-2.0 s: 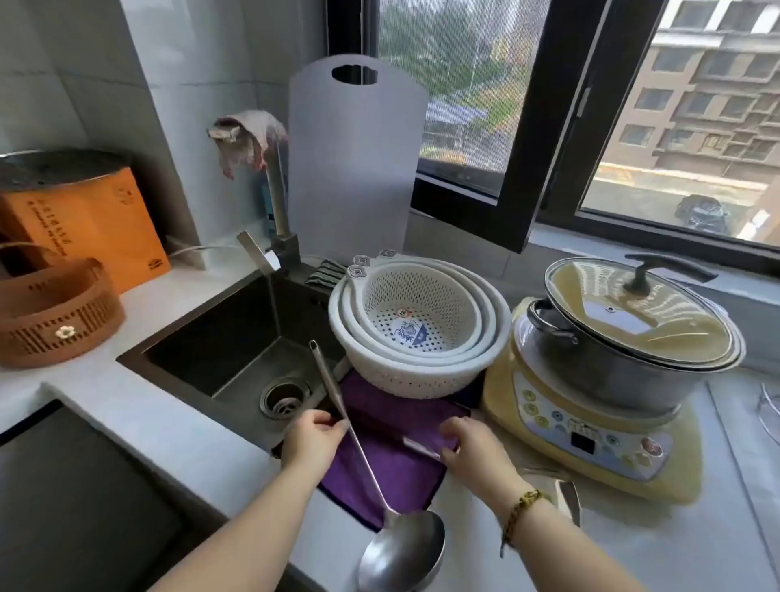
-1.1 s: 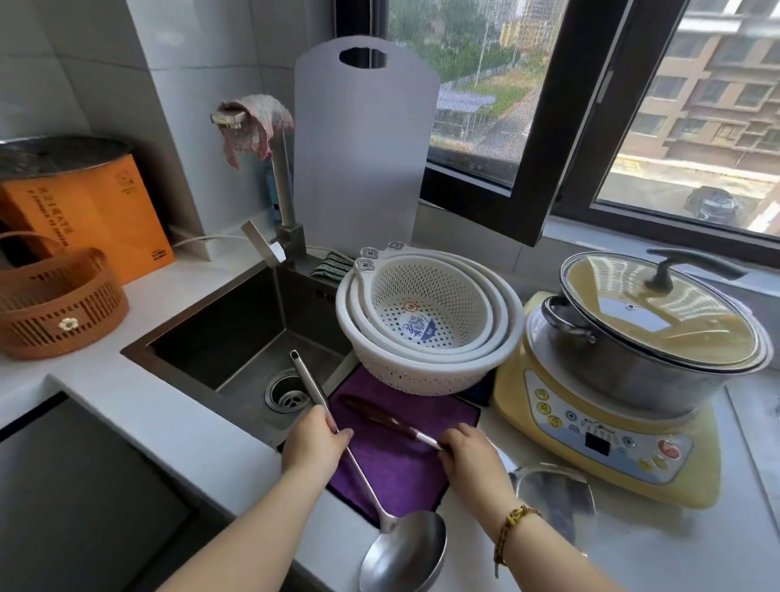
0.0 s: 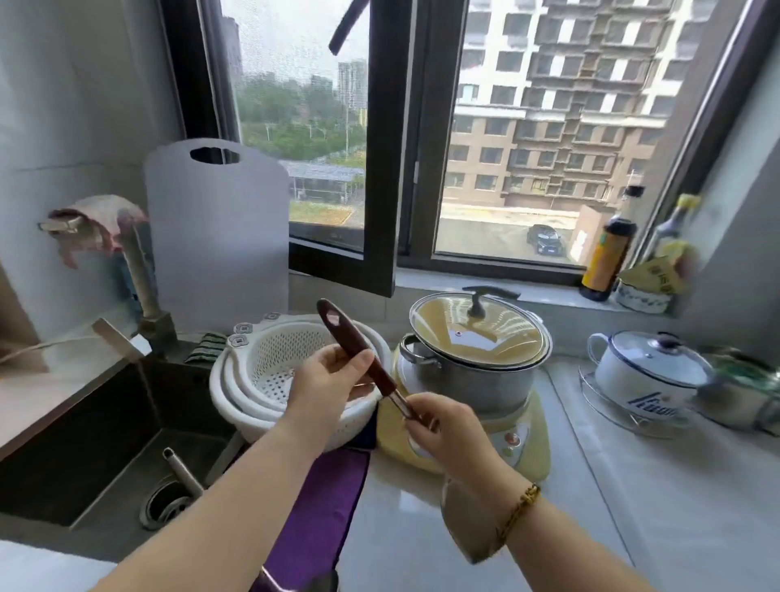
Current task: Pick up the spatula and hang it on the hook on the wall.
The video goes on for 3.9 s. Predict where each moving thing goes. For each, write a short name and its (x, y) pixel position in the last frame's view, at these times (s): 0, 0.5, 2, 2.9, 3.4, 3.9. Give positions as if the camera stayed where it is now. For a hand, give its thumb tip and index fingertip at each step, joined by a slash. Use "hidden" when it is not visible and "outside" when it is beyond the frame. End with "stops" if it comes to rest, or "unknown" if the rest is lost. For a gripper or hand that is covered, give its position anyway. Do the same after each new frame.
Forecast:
steel spatula with dark red handle: (409, 414) (632, 338) outside outside outside outside
left hand: (370, 352)/(371, 352) (627, 221)/(641, 221) outside outside outside outside
right hand: (400, 419)/(393, 408) (596, 363)/(590, 358) outside outside outside outside

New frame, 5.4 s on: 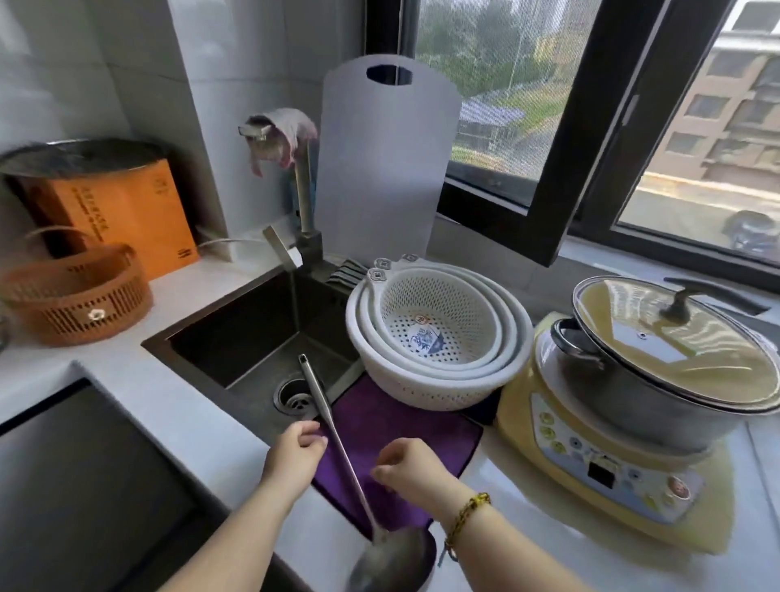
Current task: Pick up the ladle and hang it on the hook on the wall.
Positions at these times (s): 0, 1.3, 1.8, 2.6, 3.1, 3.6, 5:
stainless steel ladle: (355, 481) (337, 451) (591, 379) outside hidden hidden hidden
left hand: (323, 439)/(322, 428) (324, 389)/(319, 369) (585, 280)/(607, 242) unknown
right hand: (367, 469)/(375, 467) (336, 469)/(331, 464) (541, 394)/(543, 364) outside unknown

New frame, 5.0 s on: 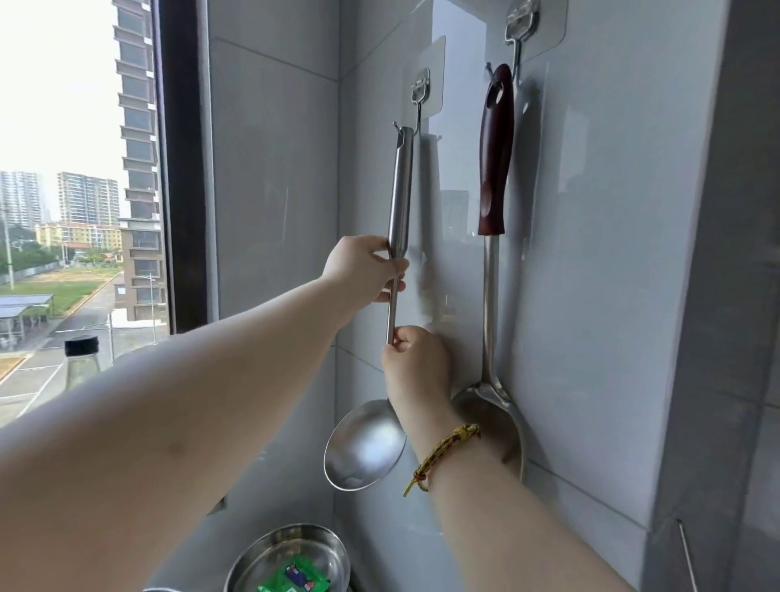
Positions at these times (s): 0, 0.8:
left hand: (404, 261)/(405, 255) (408, 285)/(408, 294)
right hand: (396, 349)/(390, 360) (403, 373)/(402, 337)

